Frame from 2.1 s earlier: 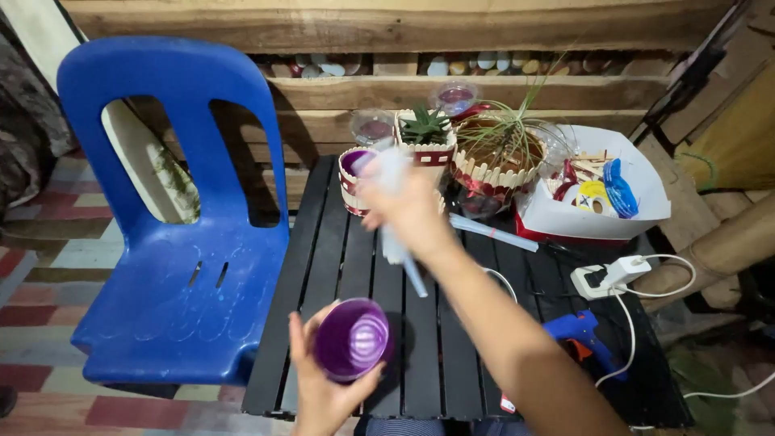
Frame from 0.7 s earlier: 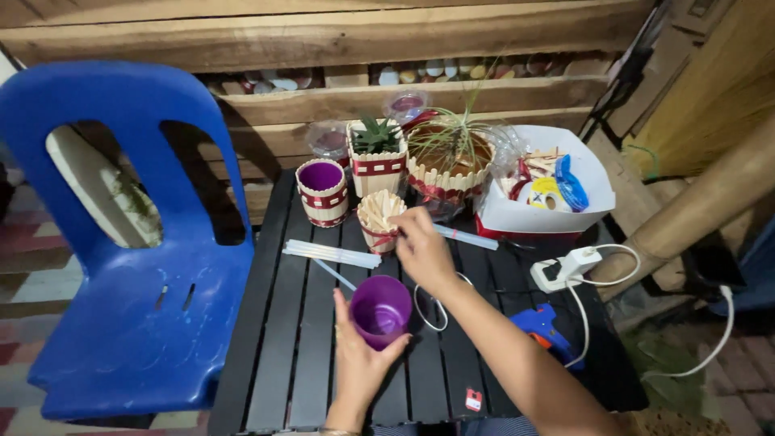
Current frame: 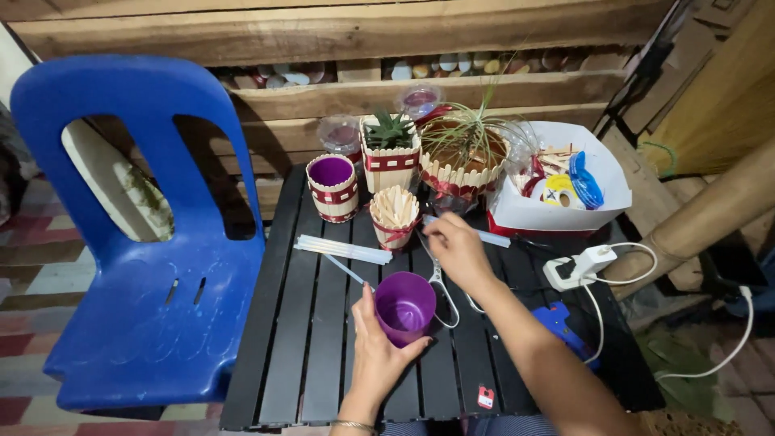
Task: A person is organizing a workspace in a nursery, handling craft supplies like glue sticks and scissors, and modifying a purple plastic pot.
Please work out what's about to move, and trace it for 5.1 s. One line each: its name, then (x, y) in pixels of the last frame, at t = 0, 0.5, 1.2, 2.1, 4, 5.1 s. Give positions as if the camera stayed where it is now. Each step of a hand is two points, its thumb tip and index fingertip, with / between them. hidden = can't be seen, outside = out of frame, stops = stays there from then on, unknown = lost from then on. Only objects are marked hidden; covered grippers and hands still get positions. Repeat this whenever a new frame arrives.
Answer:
plain purple plastic pot: (404, 308) (409, 309) (402, 305) (404, 305) (430, 331) (423, 361)
silver scissors: (437, 274) (442, 291) (445, 265) (453, 322) stops
wooden popsicle stick: hidden hidden hidden hidden (432, 333) (425, 368)
left hand: (428, 343)/(365, 285) (424, 344)/(371, 282) (422, 341)/(367, 284) (420, 340)/(374, 282) (434, 354)/(409, 303) unknown
right hand: (435, 237)/(424, 234) (396, 226)/(393, 225) (463, 271)/(456, 261) (401, 203)/(387, 206) unknown

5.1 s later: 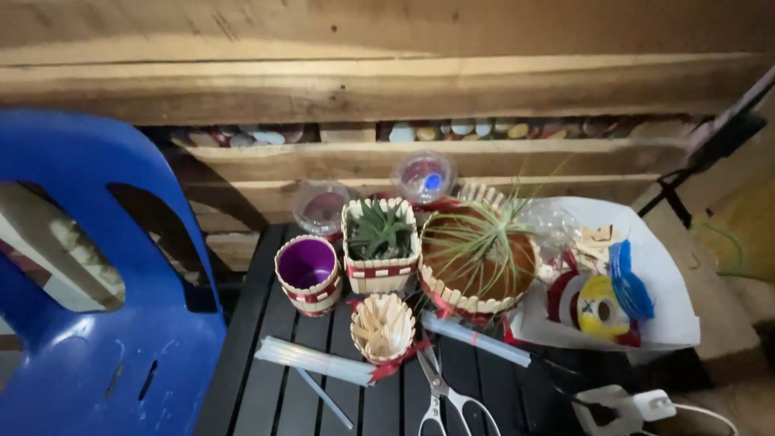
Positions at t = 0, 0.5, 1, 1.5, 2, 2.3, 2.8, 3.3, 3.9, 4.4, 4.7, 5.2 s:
plain purple plastic pot: (422, 400) (417, 416) (432, 377) (441, 406) (447, 388) (411, 369) (409, 372) (410, 369) (267, 216) (311, 193) (307, 195) (303, 198)
wooden popsicle stick: (424, 408) (419, 426) (432, 376) (447, 406) (450, 389) (412, 373) (410, 375) (410, 373) (263, 216) (313, 193) (317, 199) (312, 202)
ribboned cup of popsicle sticks: (383, 329) (383, 329) (383, 329) (383, 329) (383, 329) (383, 329) (383, 329) (379, 249) (389, 247) (388, 245) (384, 242) (369, 229)
square stick planter with succulent: (380, 242) (380, 242) (380, 242) (380, 242) (380, 242) (380, 242) (380, 242) (380, 242) (380, 242) (380, 242) (380, 242) (319, 219)

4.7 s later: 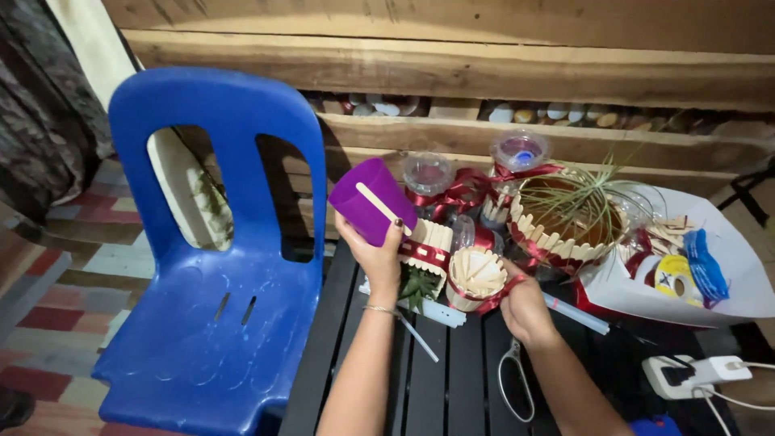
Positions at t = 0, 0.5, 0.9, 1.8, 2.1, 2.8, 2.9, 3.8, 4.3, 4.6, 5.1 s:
plain purple plastic pot: (372, 203) (368, 208) (360, 208) (335, 254) (435, 371) outside stops
wooden popsicle stick: (383, 208) (379, 212) (370, 215) (338, 259) (446, 408) hidden hidden hidden hidden hidden hidden
ribboned cup of popsicle sticks: (476, 279) (481, 279) (481, 279) (481, 279) (481, 279) (481, 279) (481, 279) (582, 326) (591, 325) stops
square stick planter with succulent: (423, 259) (417, 261) (418, 254) (427, 252) (427, 252) (427, 252) (427, 252) (423, 249) (421, 238) (395, 220) (381, 233)
clear plastic stand with red ribbon: (476, 234) (476, 234) (476, 234) (476, 234) (476, 234) (476, 234) (476, 234) (476, 234) (478, 243) (460, 241) (469, 271)
left hand: (406, 219)/(343, 201) (401, 224)/(340, 204) (393, 226)/(328, 210) (361, 264)/(304, 257) (463, 388)/(389, 326) (376, 317)/(374, 293) (379, 275)/(376, 267) (409, 272)/(394, 260) (395, 235)/(395, 242) (366, 221)/(372, 228) (349, 236)/(352, 242)
right hand: (498, 271)/(491, 251) (438, 286)/(434, 243) (428, 267)/(426, 248) (446, 225)/(448, 229) (444, 223)/(456, 227) (461, 199)/(445, 200) (470, 228)/(463, 230) (588, 353)/(590, 354) (489, 275)/(469, 251) (471, 259)/(469, 251) (446, 314)/(455, 296)

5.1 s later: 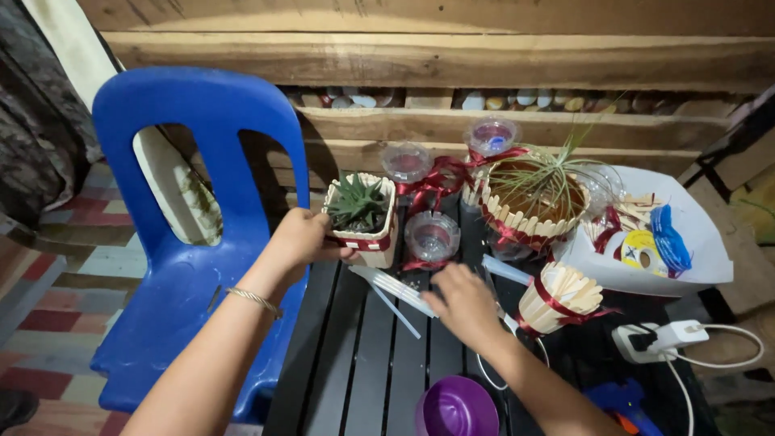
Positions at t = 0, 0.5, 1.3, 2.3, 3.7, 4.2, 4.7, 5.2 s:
bundle of glue sticks: (397, 289) (390, 312) (401, 312) (401, 312) (404, 323) (400, 332) stops
single glue stick: (396, 311) (396, 311) (396, 311) (396, 311) hidden (375, 337) (390, 332) (390, 332)
square stick planter with succulent: (361, 218) (355, 210) (367, 217) (442, 209) stops
round stick-covered purple pot: (360, 203) (360, 203) (360, 203) (360, 203) (360, 203) (360, 203) (364, 202) (378, 232)
left hand: (328, 221)/(333, 227) (321, 218)/(321, 222) (335, 222)/(340, 228) (436, 205)/(431, 214) (407, 300)/(401, 287) (385, 314)/(385, 311) (367, 214)/(361, 197) (383, 240)/(378, 239)
right hand: (427, 293)/(436, 275) (417, 310)/(410, 299) (425, 301)/(409, 291) (427, 301)/(417, 298) (437, 317)/(419, 294) (410, 324)/(382, 303) (427, 319)/(426, 288) (556, 316)/(568, 292)

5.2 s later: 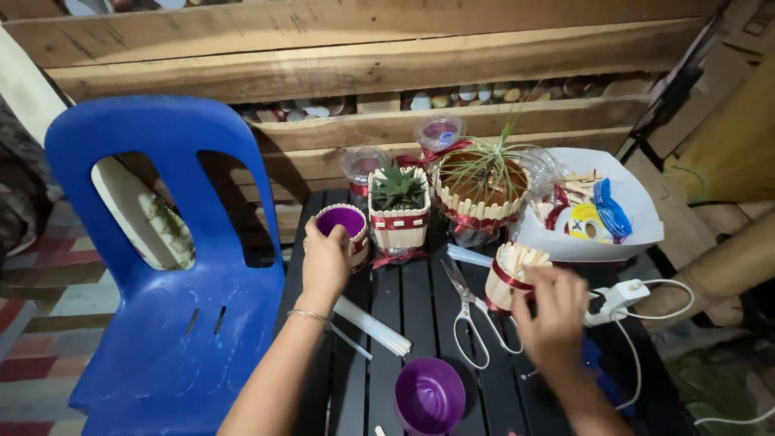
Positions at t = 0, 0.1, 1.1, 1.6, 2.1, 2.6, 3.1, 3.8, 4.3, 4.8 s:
bundle of glue sticks: (369, 325) (369, 325) (369, 325) (369, 325) (369, 325) (369, 325) (369, 325) (369, 325) (369, 325) (353, 318)
ribboned cup of popsicle sticks: (515, 276) (517, 277) (434, 292) (434, 292) (434, 292) (434, 292) (434, 292) (434, 292) (427, 290) (448, 275)
round stick-covered purple pot: (343, 235) (343, 235) (336, 230) (336, 230) (336, 230) (336, 230) (336, 230) (337, 224) (350, 221) (350, 221)
left hand: (348, 243)/(344, 242) (351, 250)/(346, 246) (395, 272)/(362, 233) (391, 263)/(375, 212) (393, 258)/(372, 205) (399, 255)/(369, 205) (406, 250)/(372, 203) (346, 242)/(326, 214) (325, 245)/(309, 221) (411, 316)/(400, 287)
right hand: (512, 293)/(520, 269) (521, 290)/(533, 272) (456, 261)/(450, 235) (418, 237)/(421, 214) (418, 237)/(425, 214) (417, 236)/(419, 213) (423, 233)/(427, 205) (473, 310)/(448, 272) (450, 311)/(443, 297) (465, 299)/(466, 285)

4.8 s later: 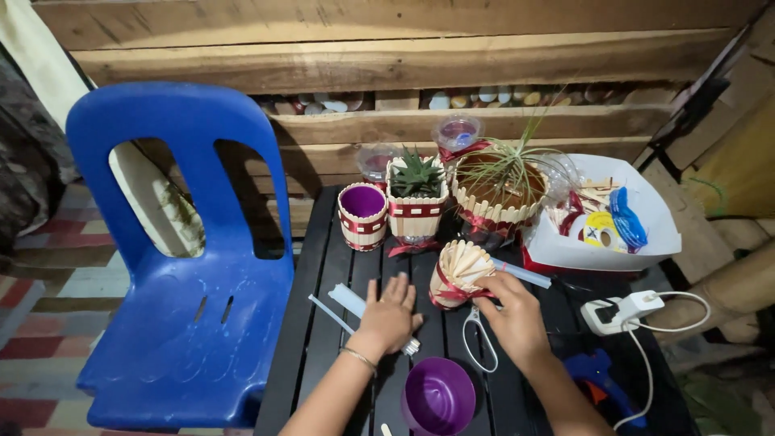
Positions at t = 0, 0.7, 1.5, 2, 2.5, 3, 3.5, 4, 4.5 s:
bundle of glue sticks: (363, 311) (376, 318) (376, 321) (375, 321) (357, 270) stops
single glue stick: (335, 317) (335, 317) (362, 359) (363, 309) (363, 279) (349, 280) (358, 284) (357, 276) (357, 276)
ribboned cup of popsicle sticks: (460, 274) (427, 272) (422, 264) stops
left hand: (421, 313)/(410, 284) (346, 344)/(356, 336) (350, 335)/(358, 328) (362, 329)/(370, 305) (341, 279)/(355, 256) (306, 276)/(299, 262) (313, 296)/(320, 284) (384, 318)/(372, 287) (374, 325)/(366, 299)
right hand: (476, 298)/(478, 284) (443, 292)/(439, 279) (511, 371)/(506, 336) (527, 389)/(520, 357) (510, 388)/(501, 363) (505, 394)/(494, 370) (505, 397)/(494, 376) (506, 399)/(494, 380) (505, 405)/(491, 381)

